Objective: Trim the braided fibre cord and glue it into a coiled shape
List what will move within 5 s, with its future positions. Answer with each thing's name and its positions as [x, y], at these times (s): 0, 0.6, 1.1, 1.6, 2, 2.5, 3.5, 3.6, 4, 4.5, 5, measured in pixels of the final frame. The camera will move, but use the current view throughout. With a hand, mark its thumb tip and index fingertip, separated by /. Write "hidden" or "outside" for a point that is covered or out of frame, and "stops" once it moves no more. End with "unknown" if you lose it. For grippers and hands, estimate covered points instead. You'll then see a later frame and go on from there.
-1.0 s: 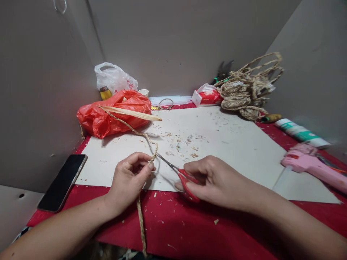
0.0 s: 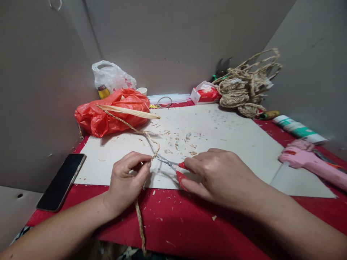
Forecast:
red-handled scissors: [172, 165] [173, 167] [172, 167] [171, 167] [172, 166] [170, 172] [169, 172] [169, 172] [169, 174] [176, 161] [170, 167]
left hand: [147, 163]/[153, 162] [148, 164]/[152, 161] [149, 168]/[157, 164] [148, 166]/[154, 162] [147, 161]/[146, 159] [148, 163]/[148, 163] [147, 166]/[148, 168] [148, 168]/[150, 170] [148, 169]/[151, 172] [151, 165]/[149, 160] [159, 166]/[154, 160]
right hand: [182, 174]/[193, 176] [184, 176]/[198, 181] [183, 178]/[195, 183] [182, 177]/[199, 186] [183, 177]/[199, 185] [181, 182]/[195, 186] [180, 182]/[194, 188] [180, 183]/[193, 188] [180, 185]/[196, 192] [183, 170]/[198, 182] [179, 176]/[192, 183]

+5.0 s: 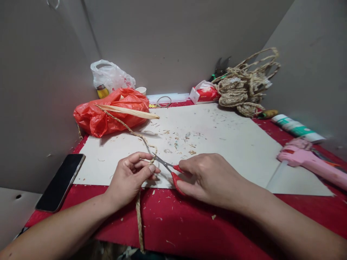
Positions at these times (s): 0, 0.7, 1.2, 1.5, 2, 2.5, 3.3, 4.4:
red-handled scissors: [169, 167] [179, 141] [178, 147] [171, 161] [172, 162] [168, 173] stops
braided fibre cord: [151, 161] [177, 175] [167, 169] [161, 175] [154, 177] [154, 178] [152, 176] [149, 181]
left hand: [158, 166]/[153, 160] [176, 197]/[182, 187] [157, 165]/[162, 160] [144, 151]/[150, 149] [152, 162]/[158, 166] [154, 165]/[160, 174] [154, 165]/[159, 175] [162, 172]/[153, 181]
right hand: [179, 176]/[192, 182] [170, 154]/[164, 154] [168, 170]/[163, 156] [162, 184]/[163, 169] [164, 184]/[181, 182] [168, 189]/[179, 194] [180, 178]/[188, 182] [178, 181]/[189, 183]

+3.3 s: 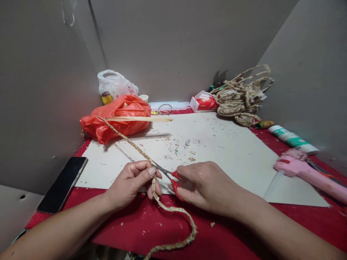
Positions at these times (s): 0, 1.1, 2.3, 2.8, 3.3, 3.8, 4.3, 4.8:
red-handled scissors: [169, 175] [169, 177] [156, 139] [161, 141] [184, 177] [174, 169] [156, 157] [173, 159]
braided fibre cord: [154, 181] [151, 185] [155, 181] [156, 156] [167, 176] [157, 179] [142, 161] [158, 159]
left hand: [155, 169]/[160, 179] [164, 177]/[154, 185] [167, 184]/[161, 194] [135, 150]/[146, 148] [98, 132]/[101, 130] [54, 100]/[60, 103] [61, 82]/[71, 84] [109, 78]/[113, 81]
right hand: [180, 184]/[188, 188] [178, 187]/[188, 189] [144, 150]/[146, 154] [149, 150]/[155, 158] [170, 189]/[180, 195] [159, 176]/[170, 185] [142, 164]/[150, 173] [157, 169]/[163, 176]

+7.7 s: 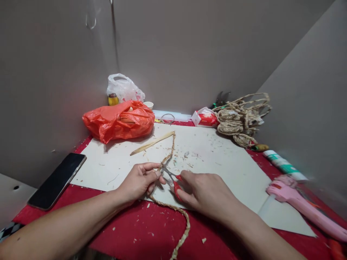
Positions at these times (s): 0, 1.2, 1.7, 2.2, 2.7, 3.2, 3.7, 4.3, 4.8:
red-handled scissors: [172, 177] [176, 175] [175, 179] [176, 179] [176, 172] [188, 167] [180, 177] [175, 178] [177, 177]
braided fibre cord: [155, 178] [153, 182] [153, 184] [152, 182] [161, 188] [171, 185] [166, 183] [164, 182] [160, 181]
left hand: [164, 171]/[165, 168] [163, 171]/[163, 171] [161, 170]/[165, 170] [157, 165]/[160, 161] [155, 162]/[160, 161] [169, 180]/[168, 177] [162, 173]/[166, 169] [166, 175]/[167, 171] [165, 175]/[168, 171]
right hand: [180, 186]/[186, 186] [183, 187]/[189, 192] [183, 189]/[191, 194] [165, 196]/[170, 194] [164, 194]/[165, 184] [171, 184]/[175, 173] [181, 191]/[188, 191] [182, 191]/[186, 191] [184, 189]/[190, 190]

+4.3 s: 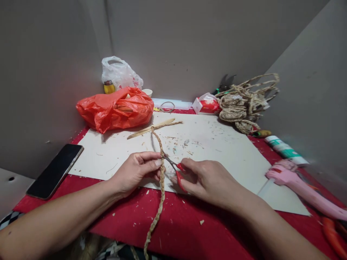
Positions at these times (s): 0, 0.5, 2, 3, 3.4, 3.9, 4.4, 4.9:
braided fibre cord: [163, 170] [159, 169] [156, 171] [154, 166] [156, 167] [155, 166] [155, 165] [155, 163]
left hand: [165, 163]/[166, 159] [164, 163]/[167, 159] [164, 163]/[167, 157] [161, 160]/[162, 164] [163, 164]/[164, 168] [163, 163]/[164, 165] [162, 164]/[164, 160] [164, 161]/[166, 158]
right hand: [181, 178]/[185, 178] [183, 176]/[189, 177] [182, 177]/[199, 183] [183, 176]/[187, 174] [180, 176]/[188, 171] [182, 173]/[188, 178] [180, 177]/[186, 172] [184, 170]/[190, 176]

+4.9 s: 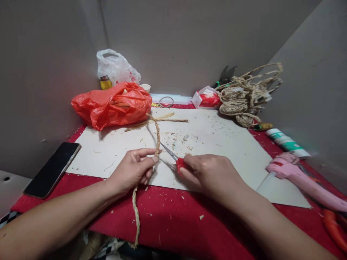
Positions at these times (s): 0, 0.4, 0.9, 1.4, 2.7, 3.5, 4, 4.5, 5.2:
red-handled scissors: [176, 159] [174, 166] [182, 157] [188, 151] [177, 158] [174, 164] [171, 163] [171, 163] [174, 160]
braided fibre cord: [153, 160] [153, 160] [157, 162] [153, 158] [162, 165] [158, 163] [155, 161] [155, 160] [157, 159]
left hand: [162, 157]/[164, 155] [163, 159]/[159, 159] [164, 158]/[166, 163] [160, 157]/[163, 156] [166, 171]/[168, 165] [163, 167]/[162, 157] [163, 164]/[159, 159] stops
right hand: [183, 166]/[189, 172] [181, 178]/[194, 183] [179, 166]/[198, 174] [187, 166]/[203, 173] [186, 170]/[196, 177] [182, 175]/[191, 174] [179, 174]/[188, 172] [178, 174]/[186, 175] [179, 170]/[189, 176]

